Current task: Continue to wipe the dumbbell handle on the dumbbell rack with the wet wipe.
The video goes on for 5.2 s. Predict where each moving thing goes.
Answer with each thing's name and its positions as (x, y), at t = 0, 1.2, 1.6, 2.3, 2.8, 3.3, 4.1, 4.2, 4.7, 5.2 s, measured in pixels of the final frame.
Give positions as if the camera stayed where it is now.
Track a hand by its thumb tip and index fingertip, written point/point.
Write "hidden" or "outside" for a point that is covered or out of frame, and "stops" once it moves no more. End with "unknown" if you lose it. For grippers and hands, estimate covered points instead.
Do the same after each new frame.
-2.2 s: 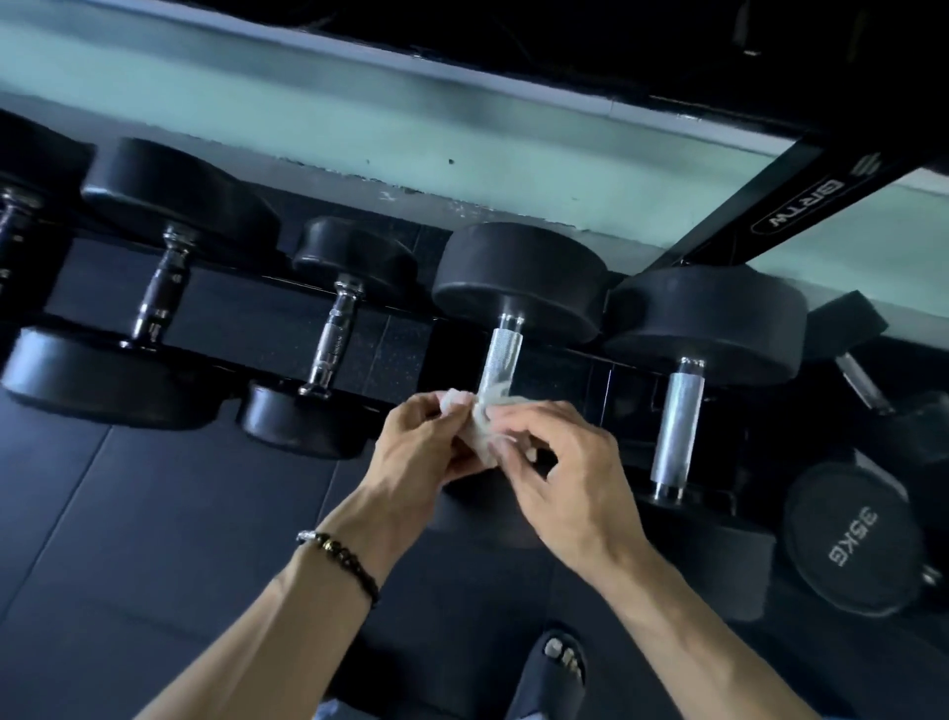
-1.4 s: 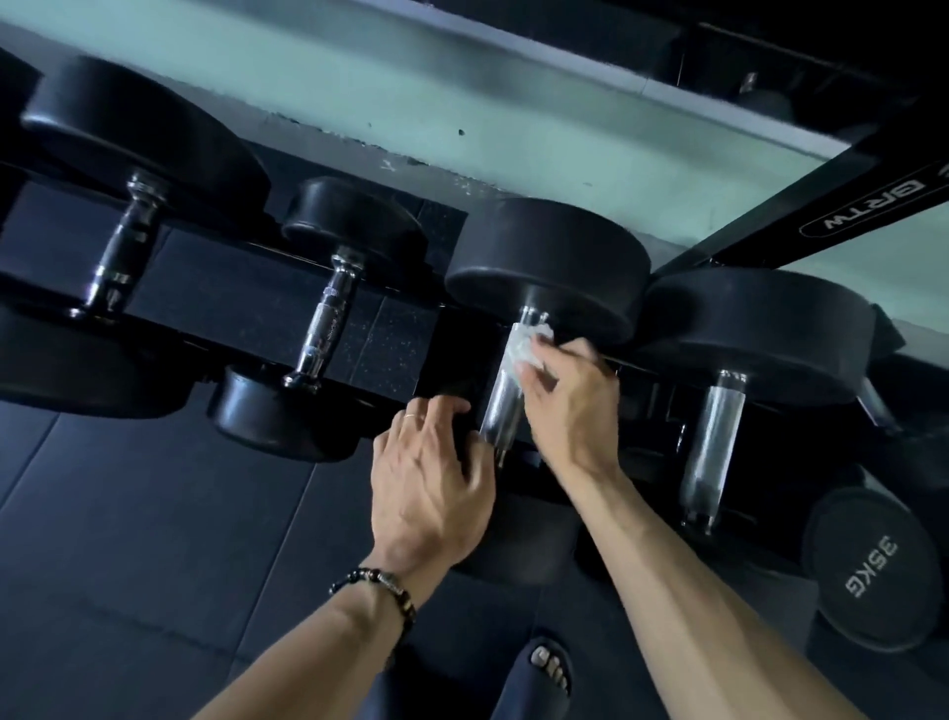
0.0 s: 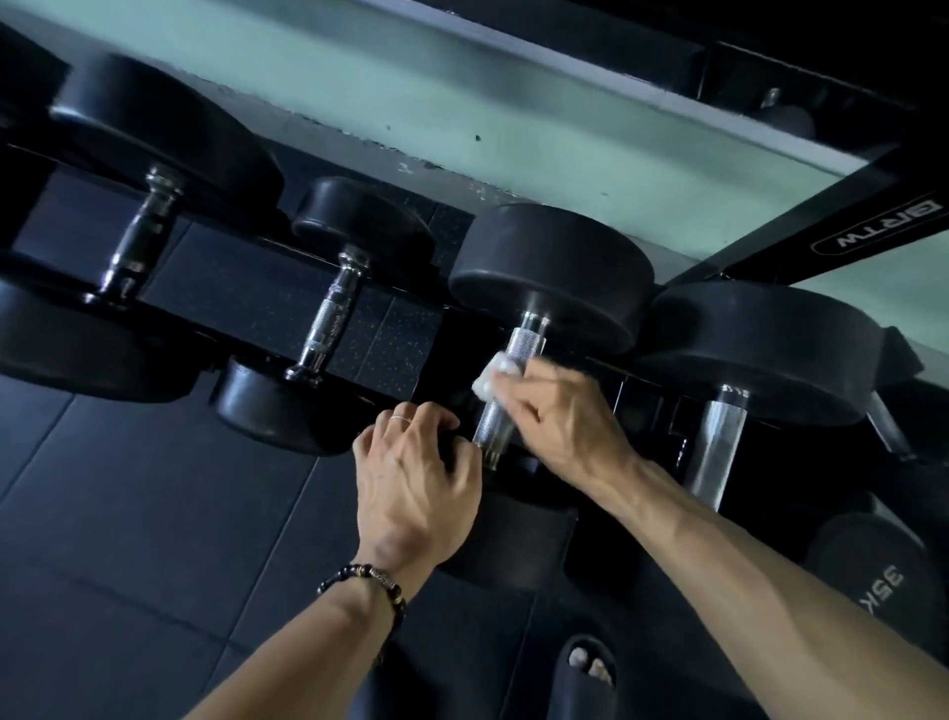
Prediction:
white wet wipe: (498, 376) (491, 418) (509, 384) (532, 348) (519, 397) (523, 384) (532, 415) (525, 404) (499, 451) (528, 382)
left hand: (461, 437)/(457, 426) (443, 434)/(449, 431) (443, 435)/(451, 434) (445, 433)/(452, 433) (445, 435)/(457, 438) (447, 434)/(460, 442) (444, 436)/(453, 457) stops
right hand: (506, 391)/(487, 390) (501, 424)/(479, 430) (522, 387)/(507, 383) (552, 333)/(554, 335) (530, 394)/(522, 411) (533, 370)/(522, 386) (545, 400)/(545, 408) (529, 402)/(540, 408) (505, 457)/(516, 462) (527, 368)/(522, 377)

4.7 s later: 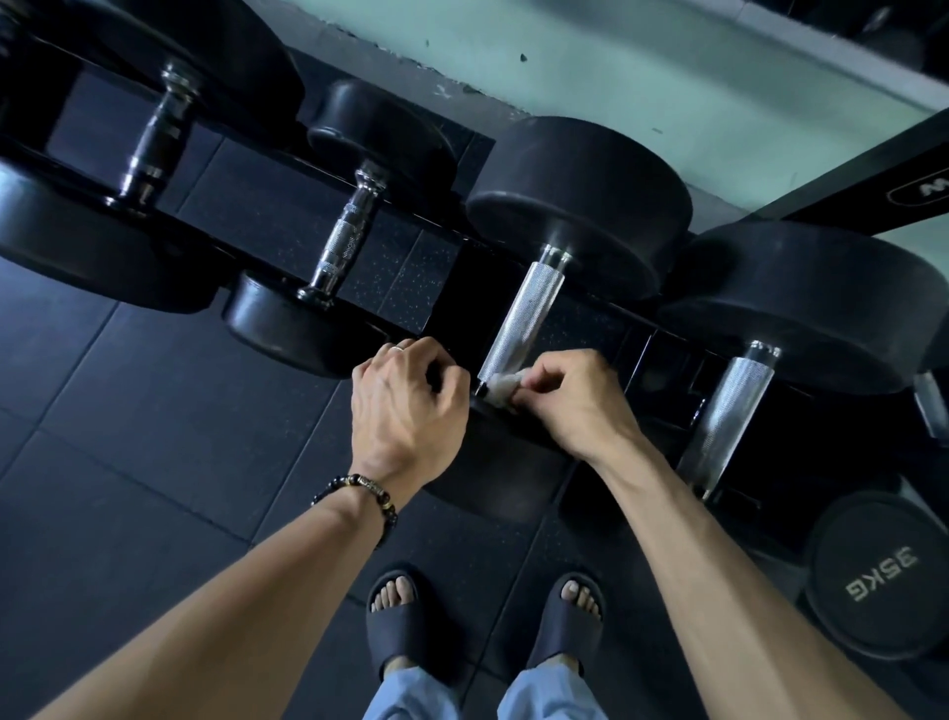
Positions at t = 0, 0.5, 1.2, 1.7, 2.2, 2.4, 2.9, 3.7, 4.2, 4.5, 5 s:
white wet wipe: (504, 389) (541, 323) (554, 298) (519, 354) (521, 361) (529, 343) (538, 317) (537, 301) (527, 371) (509, 367) (476, 314)
left hand: (446, 366)/(457, 386) (447, 367)/(456, 385) (445, 368)/(456, 389) (446, 364)/(456, 382) (445, 367)/(454, 387) (445, 367)/(454, 387) (444, 368)/(454, 386) (444, 367)/(453, 387) (467, 360)/(473, 362) (518, 359)/(502, 376) (488, 310)/(477, 313)
right hand: (510, 397)/(520, 401) (542, 307)/(536, 317) (554, 289)/(544, 292) (529, 360)/(500, 353) (548, 354)/(525, 339) (528, 343)/(514, 351) (540, 301)/(524, 323) (534, 275)/(531, 304) (525, 383)/(518, 358) (508, 381)/(536, 355) (484, 362)/(474, 340)

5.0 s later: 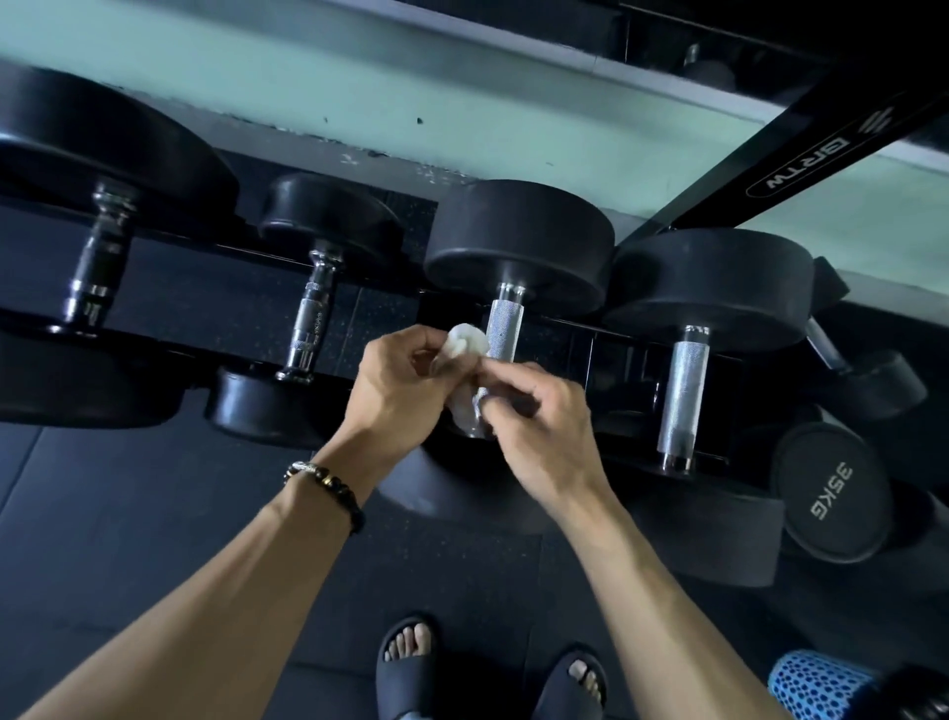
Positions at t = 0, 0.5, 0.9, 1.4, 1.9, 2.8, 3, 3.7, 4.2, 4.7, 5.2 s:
white wet wipe: (464, 356) (485, 377) (496, 364) (477, 401) (481, 396) (471, 380) (488, 366) (494, 346) (494, 338) (487, 350) (503, 308)
left hand: (474, 350)/(464, 355) (496, 356)/(497, 351) (499, 366)/(504, 365) (483, 375)/(496, 371) (481, 390)/(490, 381) (480, 366)/(485, 366) (494, 363)/(489, 379) (497, 337)/(499, 343) (490, 330)/(491, 354) (487, 340)/(495, 360) (496, 312)/(486, 338)
right hand: (484, 397)/(467, 380) (530, 414)/(512, 435) (528, 420)/(519, 446) (532, 419)/(517, 447) (535, 422)/(520, 451) (526, 420)/(513, 423) (527, 420)/(513, 424) (527, 421)/(510, 430) (529, 422)/(511, 436) stops

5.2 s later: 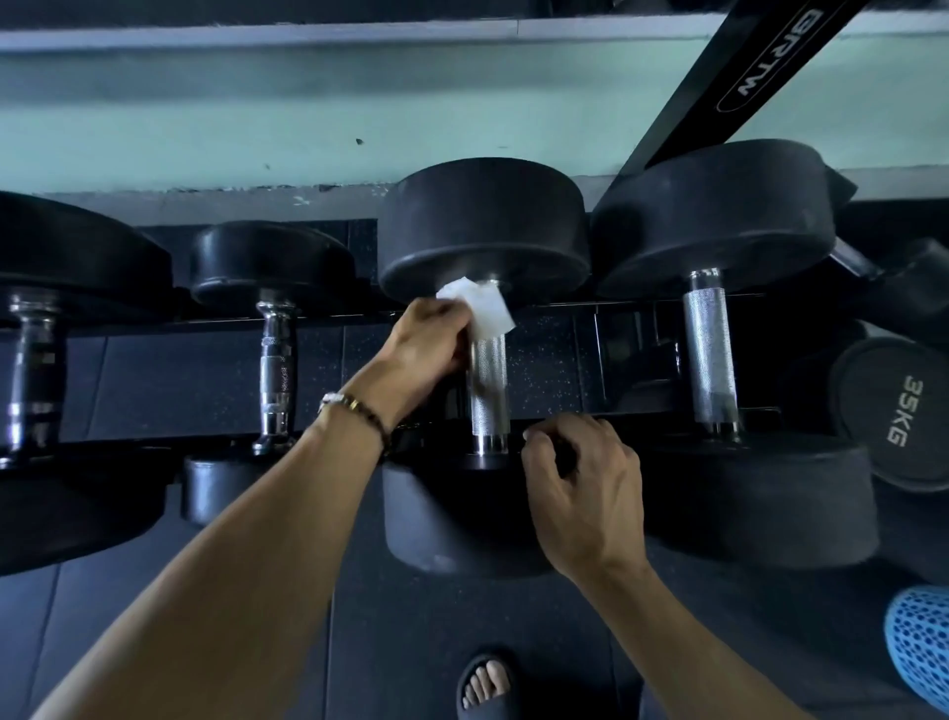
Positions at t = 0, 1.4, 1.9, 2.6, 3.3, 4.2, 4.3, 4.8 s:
white wet wipe: (479, 307) (451, 335) (474, 379) (490, 410) (492, 417) (484, 341) (482, 371) (486, 324)
left hand: (473, 315)/(468, 346) (437, 323)/(440, 335) (469, 371)/(485, 388) (489, 417)/(486, 426) (489, 439)/(474, 435) (478, 332)/(483, 355) (491, 369)/(491, 393) (489, 314)/(482, 318)

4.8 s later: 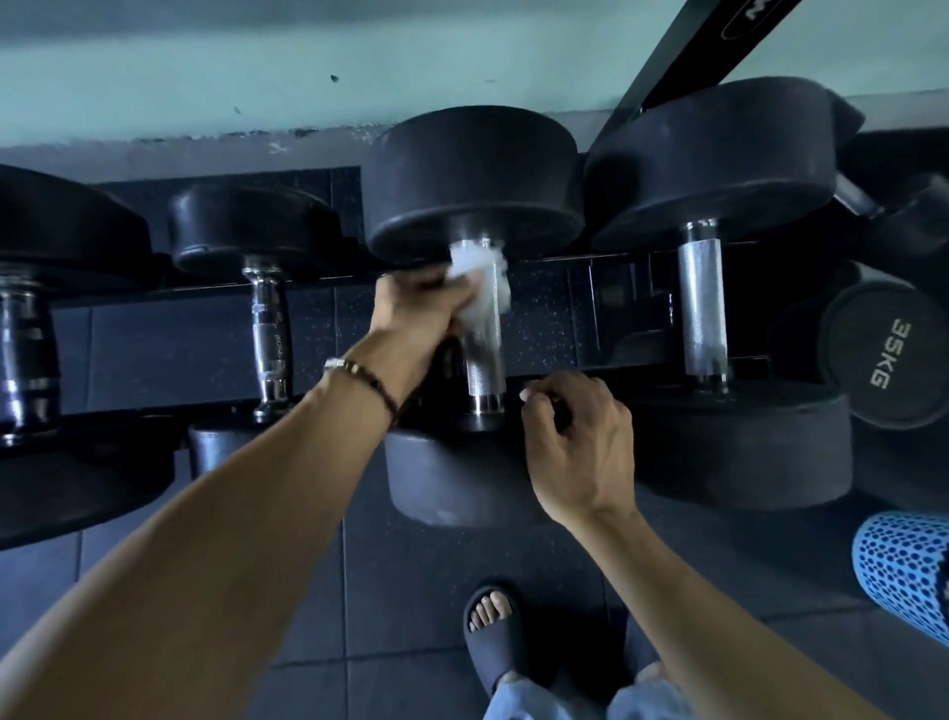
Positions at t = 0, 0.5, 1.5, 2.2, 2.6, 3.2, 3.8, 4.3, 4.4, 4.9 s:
white wet wipe: (479, 285) (477, 305) (574, 384) (782, 320) (755, 314) (679, 258) (699, 258) (680, 297) (686, 246) (691, 332)
left hand: (482, 274)/(475, 279) (489, 304)/(487, 312) (593, 384)/(545, 371) (768, 332)/(755, 324) (715, 360)/(692, 348) (730, 380)/(696, 380) stops
right hand: (548, 392)/(523, 405) (546, 393)/(521, 406) (623, 337)/(575, 380) (819, 332)/(783, 317) (805, 330)/(781, 314) (744, 271)/(682, 261) (764, 304)/(707, 280) (752, 315)/(682, 307) (755, 284)/(684, 265) (767, 317)/(697, 335)

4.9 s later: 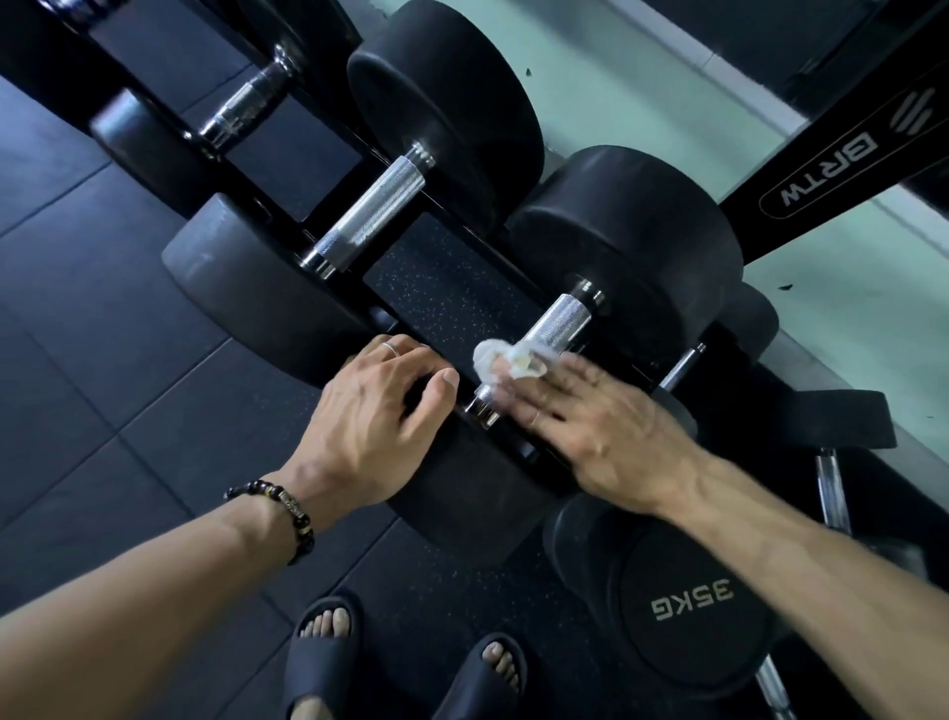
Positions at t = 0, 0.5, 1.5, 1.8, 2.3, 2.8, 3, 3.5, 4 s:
white wet wipe: (506, 361) (489, 388) (493, 367) (496, 358) (544, 309) (589, 359) (574, 328) (568, 329) (575, 323)
right hand: (575, 410)/(507, 366) (548, 421)/(482, 382) (554, 420)/(490, 388) (556, 409)/(494, 380) (564, 388)/(520, 341) (607, 383)/(611, 356) (583, 329)/(578, 335) (554, 335)/(536, 360) (573, 303)/(558, 315)

